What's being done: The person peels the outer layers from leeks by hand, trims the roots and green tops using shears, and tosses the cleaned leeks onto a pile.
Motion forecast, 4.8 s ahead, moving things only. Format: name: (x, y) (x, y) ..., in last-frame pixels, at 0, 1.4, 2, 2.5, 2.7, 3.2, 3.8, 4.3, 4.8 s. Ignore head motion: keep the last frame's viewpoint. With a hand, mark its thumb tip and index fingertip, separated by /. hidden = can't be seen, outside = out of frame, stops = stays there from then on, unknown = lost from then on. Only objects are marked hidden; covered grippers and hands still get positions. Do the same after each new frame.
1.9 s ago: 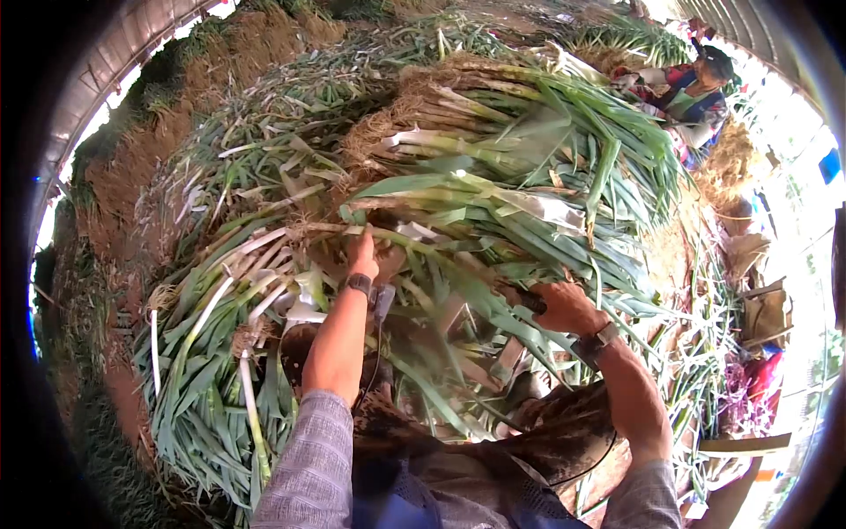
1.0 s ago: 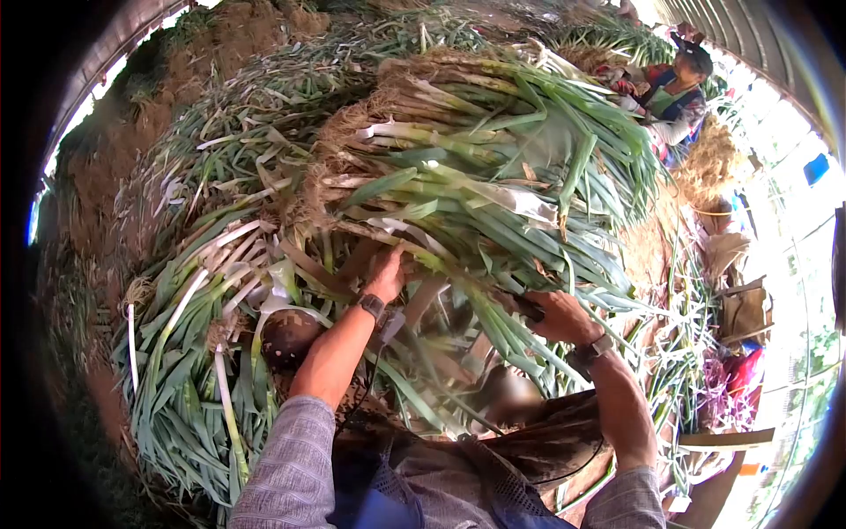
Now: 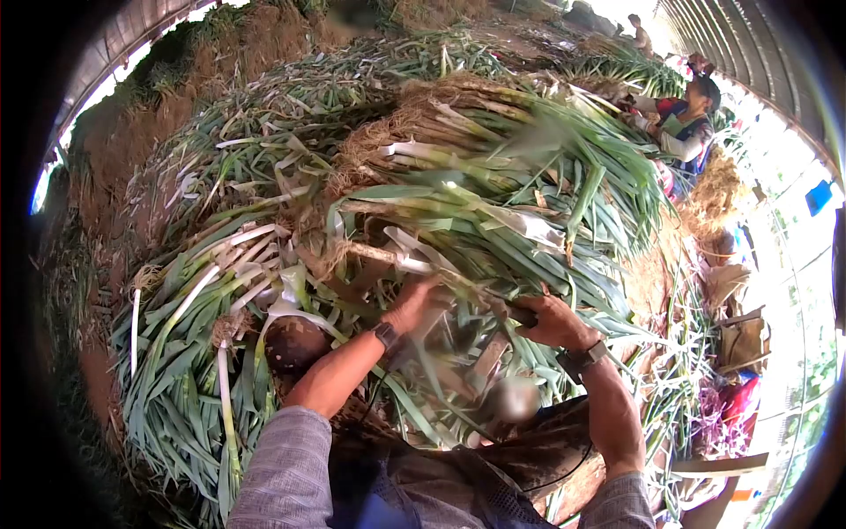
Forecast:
black-handled shears: (502, 307) (474, 291) (511, 338) (504, 311) (501, 303) (501, 309) (521, 297) (527, 296) (549, 303)
slender leek: (439, 274) (426, 260) (425, 260) (431, 283) (432, 287) (412, 255) (128, 172) (172, 247) (211, 296)
left hand: (441, 272)/(450, 272) (429, 258)/(442, 263) (377, 225)/(395, 230) (408, 228)/(429, 249) (412, 236)/(432, 250) (385, 218)/(394, 220) (127, 89)/(137, 101) (307, 223)/(303, 223) (477, 200)/(466, 200)
right hand: (519, 322)/(513, 305) (486, 309)/(482, 283) (530, 358)/(522, 336) (518, 325)/(517, 300) (516, 318)/(515, 293) (513, 322)/(509, 302) (533, 326)/(537, 310) (535, 326)/(537, 312) (558, 327)/(559, 310)

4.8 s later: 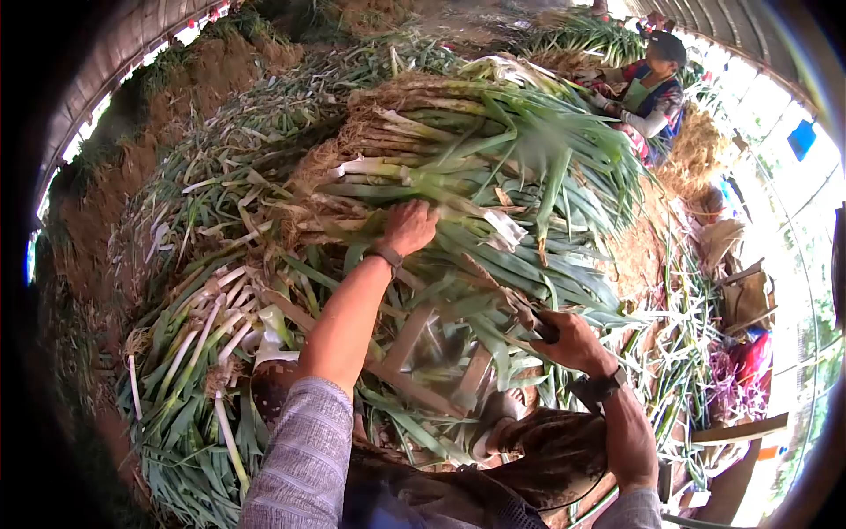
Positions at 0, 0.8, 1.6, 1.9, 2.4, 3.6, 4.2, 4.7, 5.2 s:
black-handled shears: (525, 313) (497, 365) (488, 345) (490, 333) (509, 342) (475, 361) (442, 337) (485, 369) (505, 360)
thick leek: (430, 216) (395, 310) (396, 300) (405, 291) (428, 304) (442, 351) (433, 349) (414, 317) (400, 312)
left hand: (435, 210)/(424, 212) (382, 323)/(388, 319) (365, 282)/(369, 281) (378, 276)/(381, 278) (389, 269)/(392, 267) (435, 344)/(448, 336) (428, 340)/(440, 339) (386, 317)/(373, 291) (359, 273)/(363, 275)
right hand: (537, 338)/(538, 319) (518, 381)/(513, 356) (501, 361)/(499, 338) (504, 355)/(501, 329) (525, 360)/(522, 341) (493, 372)/(484, 354) (461, 352)/(456, 336) (498, 384)/(489, 356) (523, 374)/(515, 353)

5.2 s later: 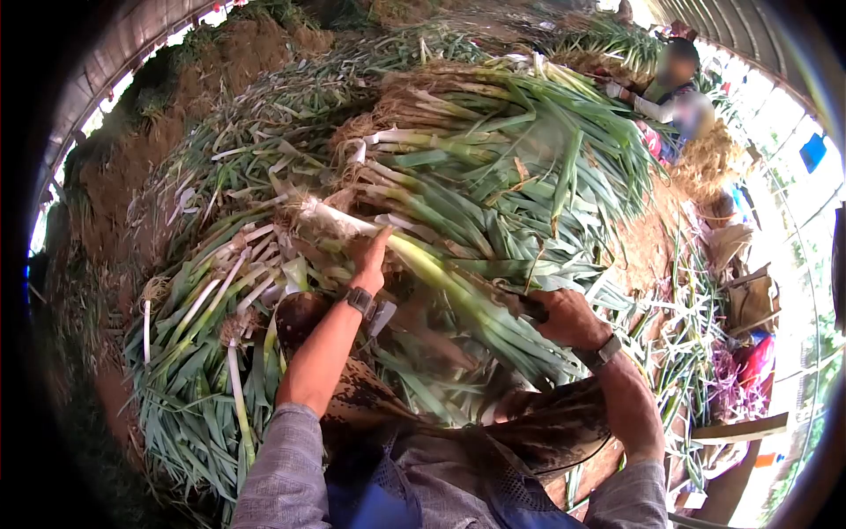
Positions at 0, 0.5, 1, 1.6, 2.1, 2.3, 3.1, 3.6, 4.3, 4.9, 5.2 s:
black-handled shears: (518, 304) (519, 288) (521, 302) (497, 286) (485, 283) (492, 279) (477, 251) (489, 294) (500, 297) (487, 289) (495, 294)
thick leek: (423, 262) (448, 260) (442, 272) (461, 302) (450, 313) (449, 311) (435, 306) (385, 272) (130, 186) (169, 333) (169, 333)
left hand: (389, 222)/(391, 227) (405, 217)/(429, 223) (413, 225)/(413, 236) (415, 237)/(450, 242) (402, 240)/(444, 260) (391, 230)/(441, 244) (391, 230)/(435, 255) (312, 194)/(329, 199) (131, 93)/(133, 104) (377, 261)/(384, 264) (392, 249)/(396, 247)
right hand: (535, 318)/(528, 298) (531, 301)/(525, 281) (533, 315)/(526, 294) (511, 296)/(506, 276) (497, 288)/(487, 267) (507, 288)/(498, 265) (488, 264)/(483, 241) (510, 312)/(500, 290) (521, 314)/(516, 297) (507, 306)/(504, 292) (512, 310)/(510, 291)

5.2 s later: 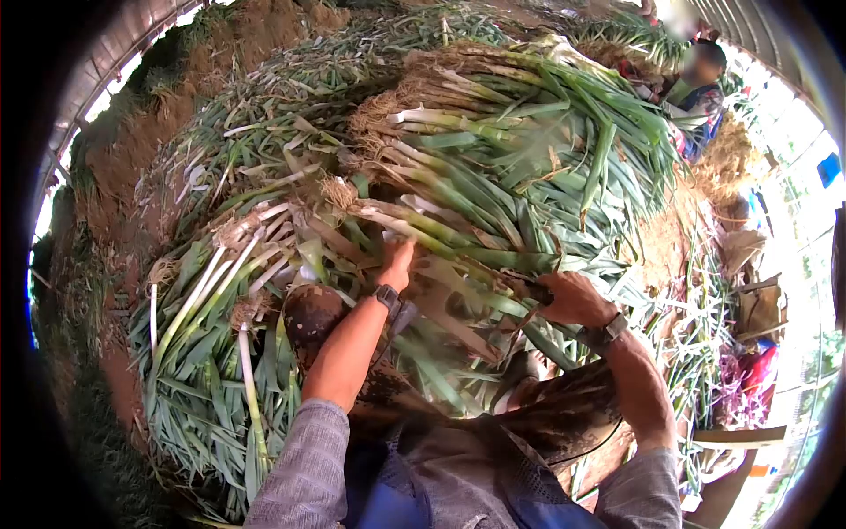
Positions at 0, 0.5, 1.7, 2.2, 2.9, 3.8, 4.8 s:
black-handled shears: (525, 287) (514, 281) (479, 279) (459, 266) (539, 306) (515, 278) (450, 243)
pair of leeks: (439, 241) (456, 259) (433, 263) (435, 257) (434, 250) (419, 254) (394, 251)
left hand: (417, 233)/(420, 232) (447, 262)/(449, 259) (440, 263)/(448, 263) (438, 263)/(448, 264) (404, 227)/(410, 234) (414, 246)/(419, 254) (417, 246)/(419, 245)
right hand: (542, 305)/(540, 284) (532, 295)/(524, 274) (503, 286)/(495, 274) (480, 275)/(474, 264) (556, 320)/(547, 296) (535, 291)/(526, 272) (468, 253)/(462, 239)

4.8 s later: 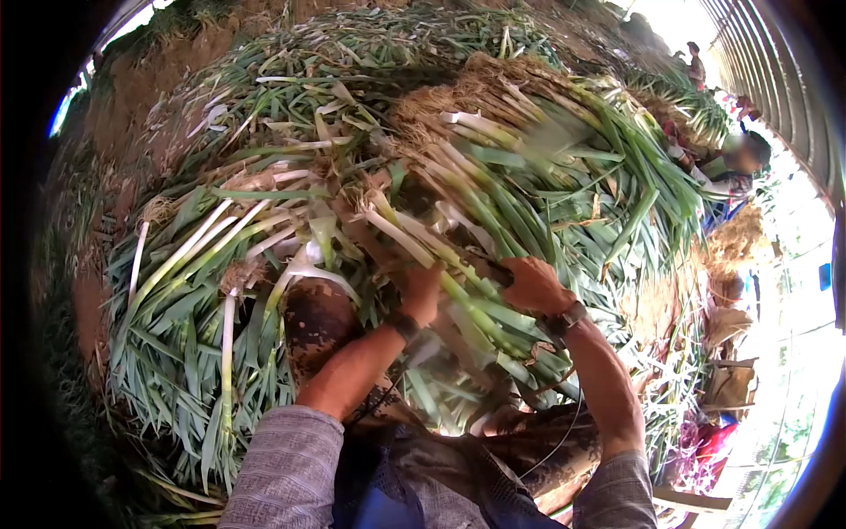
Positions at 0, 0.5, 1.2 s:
black-handled shears: (486, 268) (471, 260) (547, 286)
pair of leeks: (449, 275) (451, 276) (502, 273)
left hand: (444, 258)/(446, 257) (450, 259)/(451, 258) (508, 259)/(515, 264)
right hand: (504, 284)/(498, 267) (492, 277)/(490, 258) (557, 299)/(563, 275)

